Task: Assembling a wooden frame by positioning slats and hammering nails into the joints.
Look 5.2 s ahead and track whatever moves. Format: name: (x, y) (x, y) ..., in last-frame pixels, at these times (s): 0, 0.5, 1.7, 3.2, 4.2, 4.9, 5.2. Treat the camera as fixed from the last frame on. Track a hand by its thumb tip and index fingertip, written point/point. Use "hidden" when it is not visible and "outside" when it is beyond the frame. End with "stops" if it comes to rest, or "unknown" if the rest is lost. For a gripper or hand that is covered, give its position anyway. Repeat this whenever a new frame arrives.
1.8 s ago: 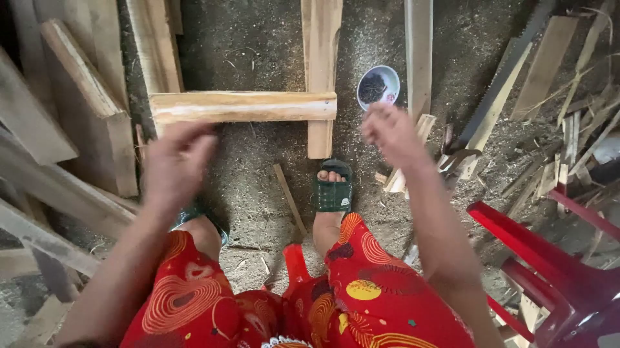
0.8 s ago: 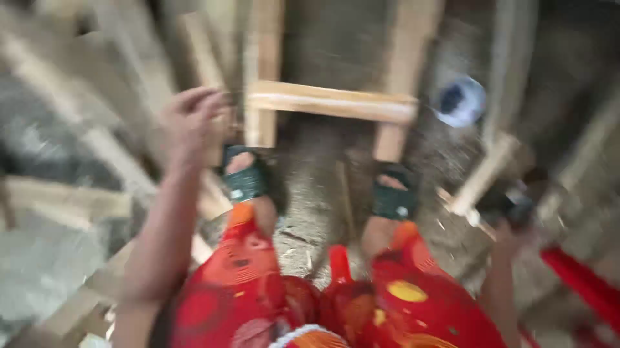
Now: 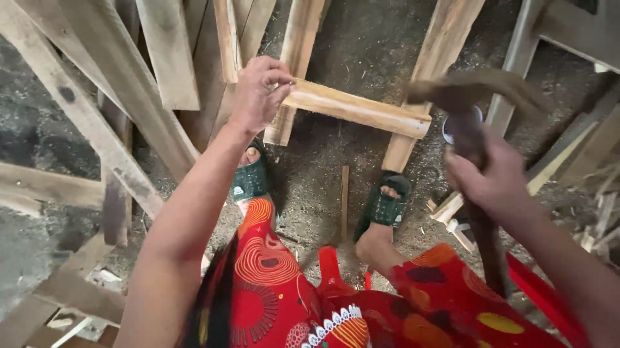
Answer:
claw hammer: (472, 155) (339, 147) (294, 130) (314, 135) (310, 136) (307, 136) (294, 132)
short wooden slat with white streak: (354, 108) (347, 107) (348, 108) (337, 102) stops
left hand: (296, 88)/(293, 85) (293, 87)/(292, 86) (291, 85)/(279, 83) (300, 123)/(258, 78) (303, 119)/(268, 80) (287, 92)/(275, 75) (284, 93)/(271, 74)
right hand: (447, 159)/(450, 144) (339, 146)/(366, 106) (313, 141)/(326, 108) (324, 142)/(344, 113) (321, 138)/(340, 113) (320, 140)/(338, 111) (315, 148)/(321, 140)

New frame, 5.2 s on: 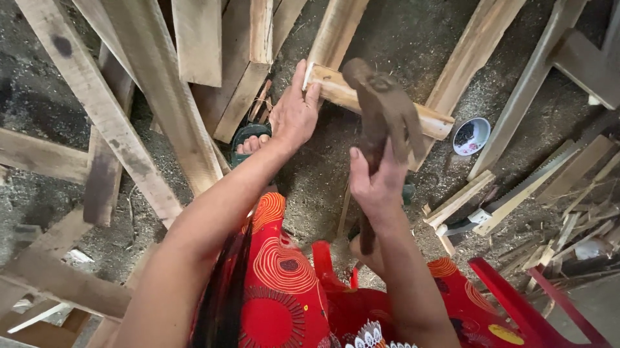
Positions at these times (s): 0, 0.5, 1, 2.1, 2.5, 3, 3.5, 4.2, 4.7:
claw hammer: (375, 135) (385, 131) (393, 143) (578, 133) (477, 242) hidden hidden hidden hidden
short wooden slat with white streak: (378, 102) (365, 96) (372, 100) (384, 103) (394, 105) (388, 102) (398, 99) (418, 100) (464, 120)
long reddish wooden slat: (336, 37) (335, 37) (340, 31) (340, 31) (340, 31) (340, 31) (340, 31) (340, 31) (358, 45)
long pale wooden slat with wavy edge: (463, 63) (463, 63) (463, 63) (463, 63) (463, 63) (463, 63) (464, 81) (533, 103) (580, 138)
left hand: (316, 84)/(300, 60) (313, 83)/(300, 59) (313, 86)/(303, 61) (322, 90)/(315, 73) (325, 90)/(321, 76) (325, 88)/(312, 73) (331, 62)/(323, 68) (358, 100)/(352, 84) (352, 118)/(350, 68)
right hand: (352, 147)/(359, 139) (364, 136)/(391, 109) (383, 136)/(416, 117) (550, 144)/(590, 134) (471, 245)/(487, 247) (436, 136)/(448, 125) (445, 133)/(452, 114) (460, 141)/(475, 119) (490, 174)/(510, 160)

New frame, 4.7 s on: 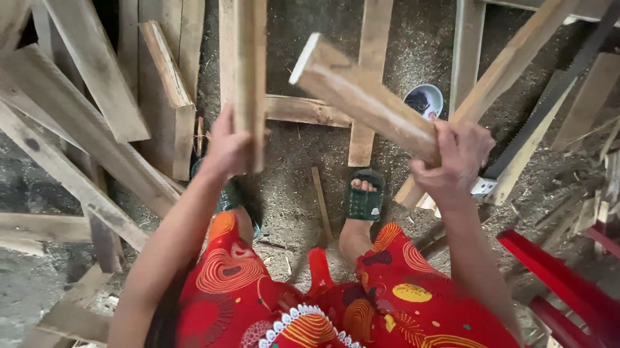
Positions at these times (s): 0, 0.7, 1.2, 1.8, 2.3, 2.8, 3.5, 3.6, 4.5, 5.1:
short wooden slat with white streak: (373, 102) (277, 134) (290, 116) (288, 117) (286, 115) (296, 103) (290, 115) (286, 121) (279, 117) (283, 114)
long reddish wooden slat: (250, 68) (234, 81) (228, 75) (227, 80) (227, 80) (220, 100) (229, 90) stops
long pale wooden slat with wavy edge: (496, 82) (362, 67) (372, 58) (371, 63) (369, 64) (381, 56) (371, 58) (365, 57) (363, 66) (360, 83)
left hand: (258, 135)/(242, 92) (214, 128)/(222, 118) (215, 103)/(210, 94) (251, 158)/(210, 125) (252, 161)/(206, 125) (225, 156)/(228, 148) (220, 152)/(218, 148) (218, 152)/(219, 150) (222, 144)/(203, 118) (219, 121)/(214, 105)
right hand: (419, 148)/(434, 127) (334, 139)/(325, 121) (343, 128)/(339, 106) (343, 126)/(336, 105) (342, 125)/(338, 104) (352, 116)/(350, 95) (345, 122)/(341, 101) (343, 125)/(338, 104) (337, 122)/(326, 102) (370, 124)/(377, 96)

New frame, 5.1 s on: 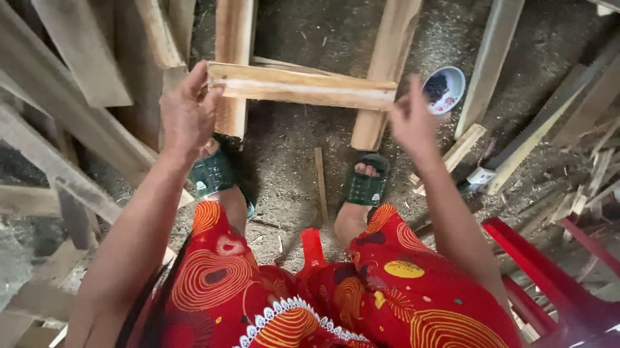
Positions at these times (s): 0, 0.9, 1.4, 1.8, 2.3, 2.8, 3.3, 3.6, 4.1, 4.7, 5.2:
short wooden slat with white streak: (302, 87) (313, 88) stops
long pale wooden slat with wavy edge: (389, 56) (394, 66) (395, 69) (395, 64) (395, 64) (398, 46) (399, 43) (399, 45) (397, 50) (401, 44) (395, 61)
left hand: (222, 88)/(218, 68) (231, 87)/(221, 61) (234, 90)/(222, 63) (239, 102)/(211, 58) (248, 126)/(219, 83) (258, 136)/(210, 97) (247, 129)/(206, 95) (252, 135)/(217, 101) (249, 133)/(218, 111) (254, 129)/(215, 97) (234, 83)/(213, 57)
right hand: (393, 105)/(405, 73) (366, 138)/(392, 106) (350, 150)/(397, 116) (374, 158)/(404, 113) (364, 150)/(373, 121) (339, 117)/(334, 88) (338, 107)/(332, 83) (338, 108)/(333, 83) (339, 107)/(333, 83) (360, 103)/(360, 78) (408, 124)/(415, 104)

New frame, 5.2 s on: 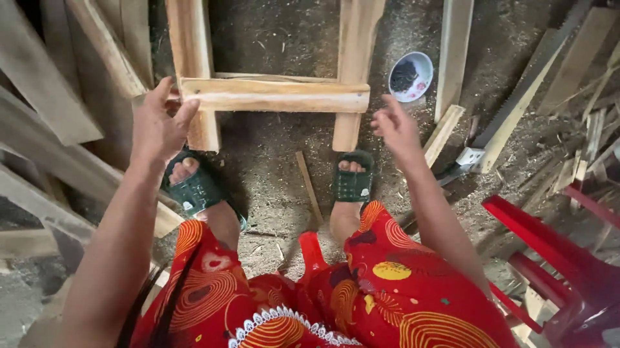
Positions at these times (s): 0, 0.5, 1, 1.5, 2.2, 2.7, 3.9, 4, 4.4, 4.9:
left hand: (197, 102)/(174, 80) (191, 101)/(178, 85) (197, 100)/(177, 83) (199, 101)/(188, 89) (200, 104)/(190, 83) (233, 133)/(182, 99) (202, 112)/(188, 100) (196, 110)/(186, 101) (191, 109)/(184, 94) (194, 105)/(184, 96)
right hand: (380, 116)/(384, 95) (334, 140)/(372, 95) (328, 141)/(366, 107) (345, 126)/(374, 94) (358, 125)/(370, 92) (352, 126)/(371, 92) (358, 120)/(369, 92) (357, 115)/(368, 88) (353, 110)/(367, 79) (362, 98)/(372, 64)

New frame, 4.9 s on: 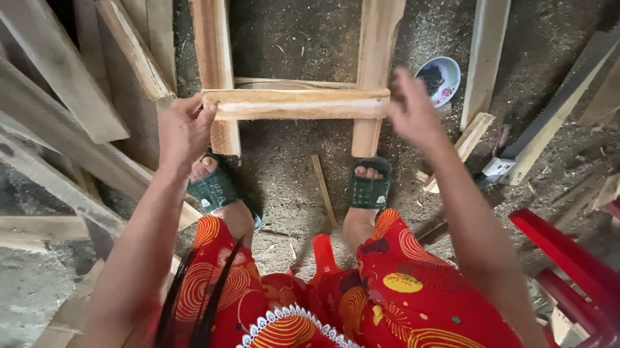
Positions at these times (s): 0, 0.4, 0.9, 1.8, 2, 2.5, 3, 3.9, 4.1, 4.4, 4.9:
long reddish wooden slat: (213, 60) (213, 60) (213, 60) (213, 60) (213, 60) (213, 60) (218, 74) (218, 50) stops
long pale wooden slat with wavy edge: (377, 60) (373, 61) (378, 51) (373, 60) (373, 60) (373, 63) (374, 68) (373, 58) (375, 30) (378, 5) (377, 16)
left hand: (212, 106)/(204, 97) (214, 105)/(207, 107) (214, 106)/(207, 121) (208, 109)/(209, 94) (208, 109)/(210, 95) (211, 113)/(203, 96) (216, 148)/(212, 133) (231, 127)/(192, 72) (229, 126)/(195, 75) (227, 123)/(196, 79) (227, 118)/(197, 80)
right hand: (382, 102)/(394, 68) (348, 37)/outside (362, 31)/outside (381, 98)/(404, 69) (379, 119)/(389, 91) (379, 120)/(389, 92) (375, 129)/(378, 110) (374, 120)/(389, 88) (339, 126)/(342, 95) (324, 117)/(325, 91) (324, 112)/(323, 92)

